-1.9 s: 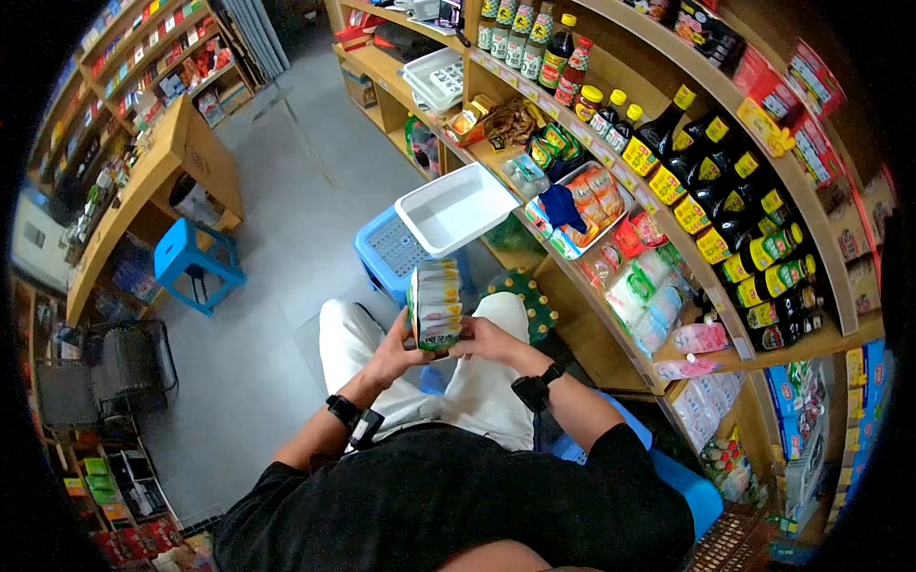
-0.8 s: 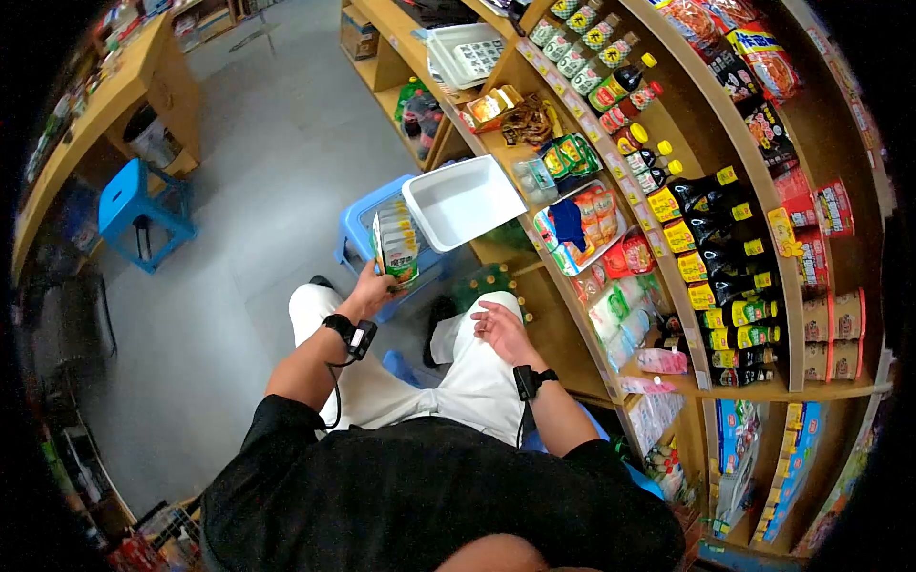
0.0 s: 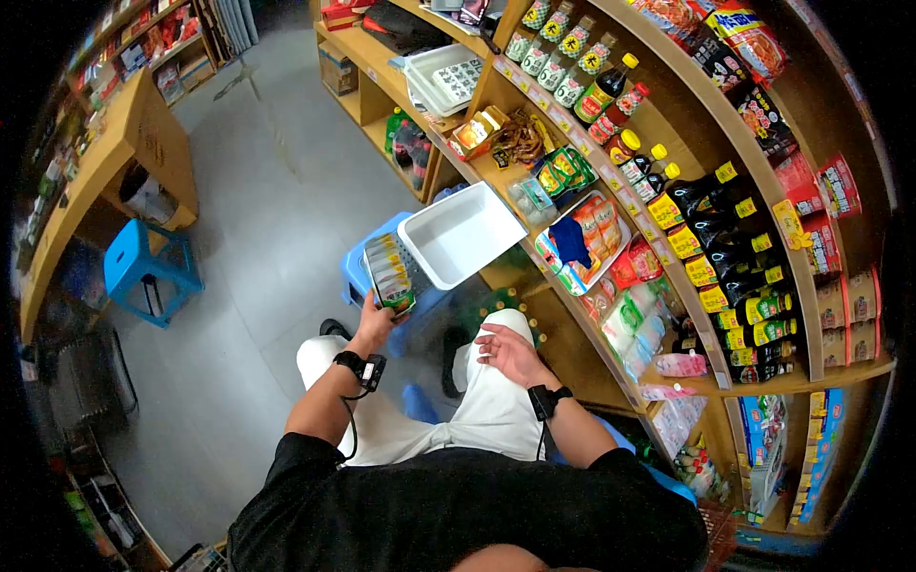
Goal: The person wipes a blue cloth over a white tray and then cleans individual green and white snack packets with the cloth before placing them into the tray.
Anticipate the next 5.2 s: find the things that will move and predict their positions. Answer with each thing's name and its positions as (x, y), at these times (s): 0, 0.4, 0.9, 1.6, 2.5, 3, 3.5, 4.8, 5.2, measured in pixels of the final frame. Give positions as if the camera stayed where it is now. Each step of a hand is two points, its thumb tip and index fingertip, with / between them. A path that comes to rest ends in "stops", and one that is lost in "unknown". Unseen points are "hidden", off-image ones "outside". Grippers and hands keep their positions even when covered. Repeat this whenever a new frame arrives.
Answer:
dark blue cloth: (570, 239) (570, 239) (570, 239) (570, 239) (570, 235) (468, 346) (457, 355) (473, 399) (496, 352)
left hand: (395, 309)/(386, 279) (394, 302)/(386, 285) (384, 305)/(384, 293) (383, 310)/(374, 298) (389, 341)/(388, 330) (448, 351)/(448, 333) (437, 349)/(442, 331) (441, 374)/(456, 395) (393, 346)/(398, 347)
right hand: (501, 329)/(483, 323) (503, 332)/(486, 324) (508, 331)/(491, 325) (526, 282)/(526, 281) (568, 241)/(581, 235) (481, 333)/(467, 325) (472, 327)/(458, 326) (463, 390)/(461, 376) (489, 348)/(488, 335)

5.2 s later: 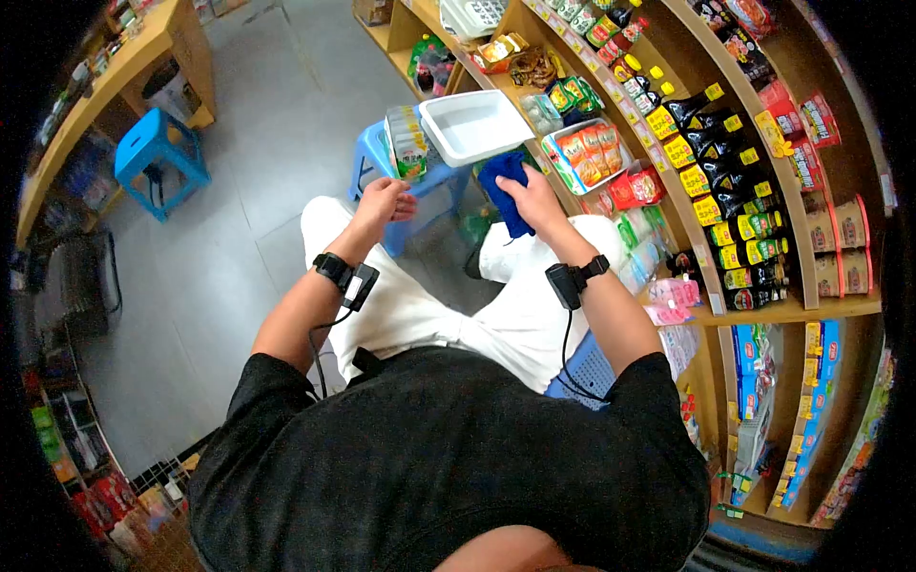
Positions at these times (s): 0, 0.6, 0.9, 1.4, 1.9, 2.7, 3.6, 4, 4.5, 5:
dark blue cloth: (504, 186) (453, 140) (449, 115) (470, 105) (491, 115) (499, 111) (520, 97) (517, 88) (489, 82) (495, 82)
green and white snack packet: hidden hidden hidden hidden hidden (440, 152) (489, 119) (476, 109) (479, 116) (483, 116)
left hand: (405, 176)/(409, 183) (400, 158)/(390, 152) (402, 152)/(393, 151) (399, 155)/(391, 153) (401, 146)/(399, 144) (418, 124)/(415, 128) (477, 97)/(484, 102) (469, 102)/(474, 98) (474, 102)/(482, 95) (479, 102)/(487, 91)
right hand: (498, 176)/(497, 171) (452, 144)/(457, 136) (449, 122)/(455, 115) (465, 107)/(469, 101) (483, 114)/(489, 111) (491, 105)/(493, 96) (504, 93)/(501, 88) (510, 86)/(513, 85) (489, 94)/(492, 80) (493, 93)/(495, 82)

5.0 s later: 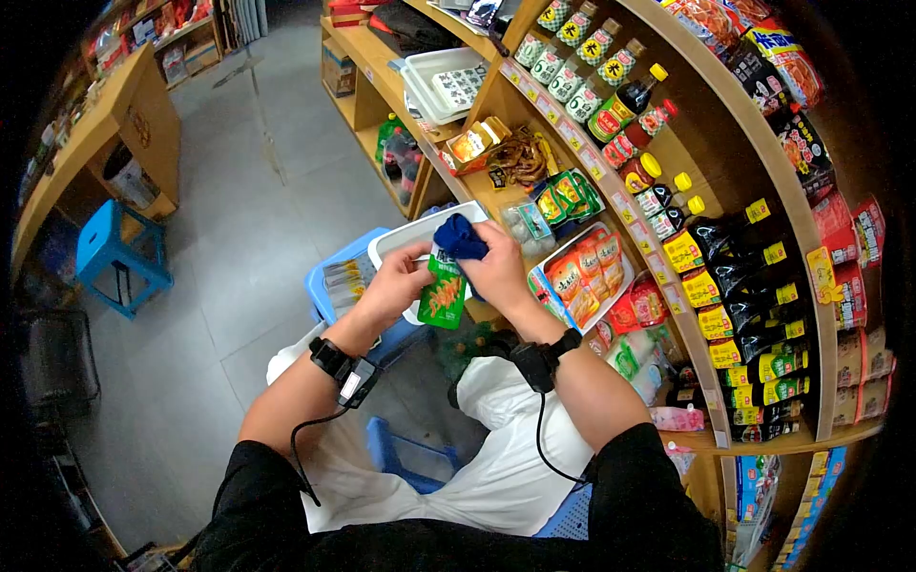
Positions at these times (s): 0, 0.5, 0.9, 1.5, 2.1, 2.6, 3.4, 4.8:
dark blue cloth: (458, 239) (466, 242) (444, 262) (466, 242) (439, 271) (478, 251) (462, 249) (457, 252)
green and white snack packet: (444, 287) (451, 286) (427, 245) (446, 274) (411, 230) (420, 245) (427, 245) (449, 297)
left hand: (437, 266)/(449, 244) (440, 270)/(450, 246) (407, 234)/(425, 220) (432, 257)/(435, 234) (404, 239)/(408, 218) (408, 241)/(410, 222) (425, 243)/(428, 228) (445, 283)/(456, 261)
right hand: (457, 251)/(461, 231) (465, 252)/(469, 230) (450, 274)/(446, 245) (468, 254)/(469, 232) (450, 277)/(442, 250) (467, 244)/(471, 235) (448, 264)/(466, 244) (463, 263)/(463, 239)

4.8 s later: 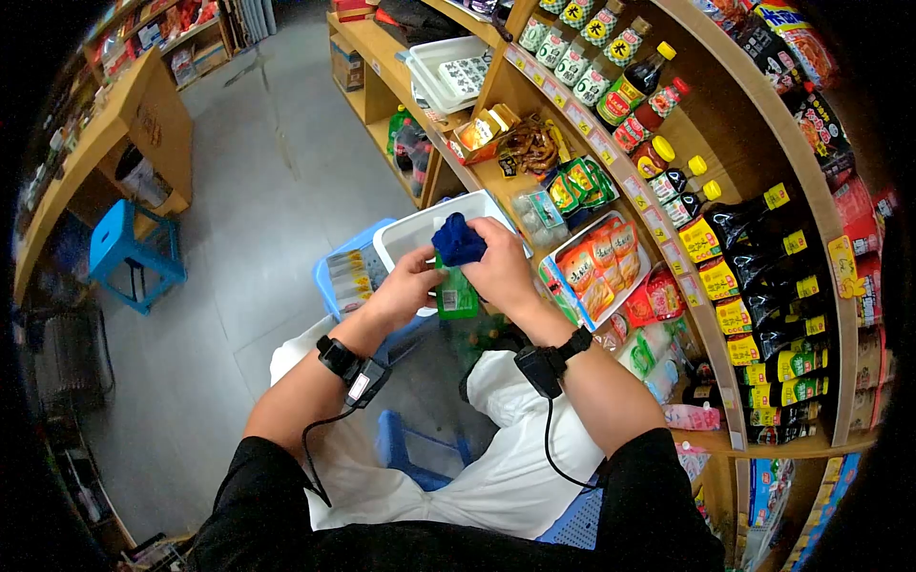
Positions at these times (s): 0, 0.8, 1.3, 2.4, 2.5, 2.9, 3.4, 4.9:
dark blue cloth: (458, 240) (452, 248) (464, 246) (456, 259) (459, 261) (463, 261) (458, 262) (461, 254)
green and white snack packet: (455, 287) (430, 253) (436, 240) (417, 282) stops
left hand: (447, 273)/(459, 250) (419, 230)/(439, 229) (412, 229)/(423, 226) (377, 276)/(375, 263) (366, 272)/(360, 253) (352, 273)/(355, 261) (350, 268)/(354, 262) (398, 222)/(402, 218)
right hand: (464, 252)/(464, 227) (435, 264)/(458, 244) (452, 245)/(463, 235) (444, 258)/(459, 250) (445, 261)/(460, 255) (450, 265)/(464, 257) (446, 265)/(460, 259) (433, 257)/(439, 243)

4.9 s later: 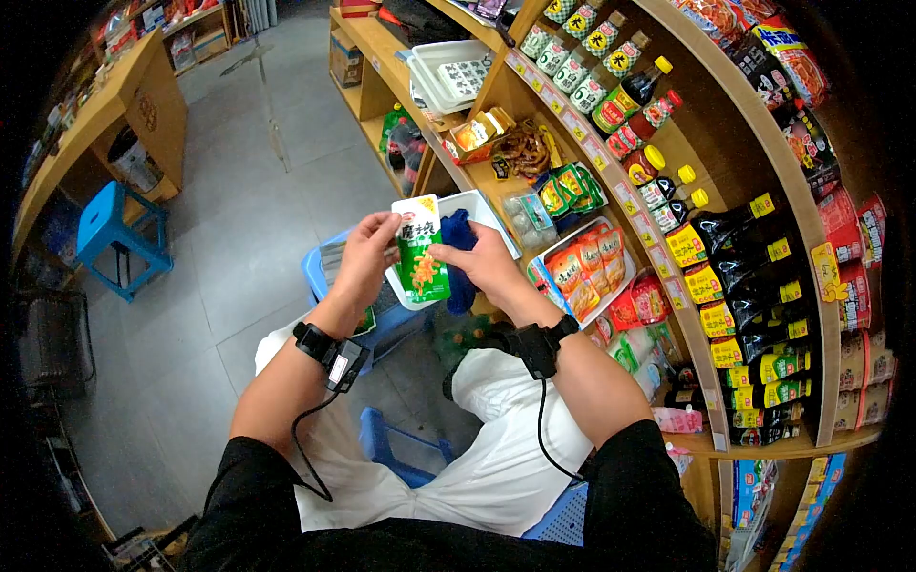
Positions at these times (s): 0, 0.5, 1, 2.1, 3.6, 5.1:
dark blue cloth: (458, 246) (474, 224) (433, 245) (435, 248) stops
green and white snack packet: (421, 249) (423, 247) (430, 250) (427, 252) (398, 233) (419, 225)
left hand: (397, 212)/(401, 209) (421, 237)/(424, 215) (425, 246)/(428, 213) (411, 260)/(427, 222) (380, 218)/(387, 203) (408, 228)/(422, 216)
right hand: (431, 248)/(436, 235) (462, 221)/(473, 214) (445, 254)/(436, 221) (447, 259)/(438, 230) (447, 264)/(444, 243) (433, 266)/(438, 240)

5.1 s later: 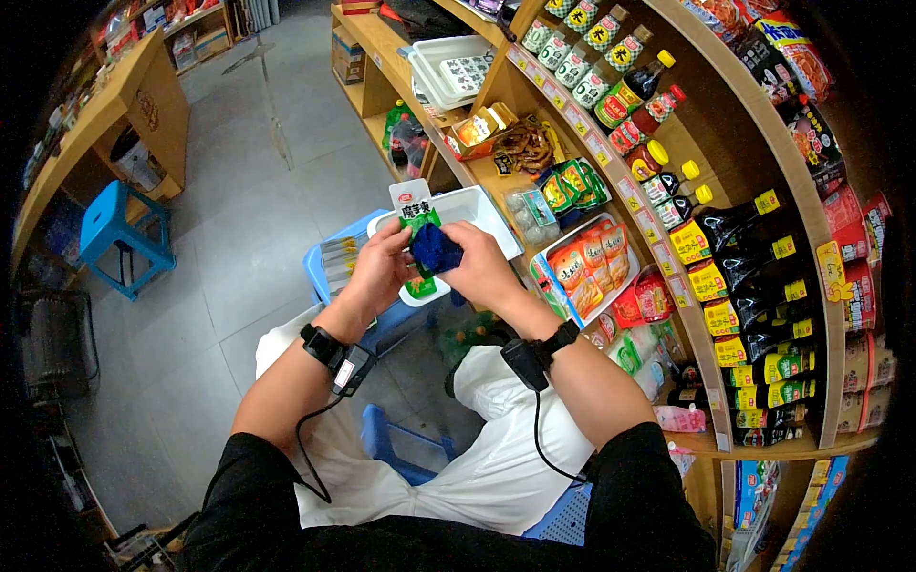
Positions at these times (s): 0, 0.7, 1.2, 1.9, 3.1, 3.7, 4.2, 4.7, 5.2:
dark blue cloth: (434, 250) (463, 235) (441, 246) (480, 232) (463, 240) (460, 242) (467, 243) stops
green and white snack packet: (418, 222) (439, 253) (435, 272) (428, 256) (441, 232) (441, 259) stops
left hand: (407, 224)/(421, 213) (433, 254)/(444, 231) (432, 265)/(442, 238) (428, 262)/(436, 235) (409, 238)/(416, 234) (371, 239)/(376, 235) (355, 253)/(358, 247) (338, 255)/(339, 256) (349, 261)/(347, 260)
right hand: (432, 263)/(437, 237) (459, 241)/(465, 223) (445, 255)/(443, 233) (471, 231)/(481, 222) (449, 238)/(461, 229) (450, 238)/(465, 233) stops

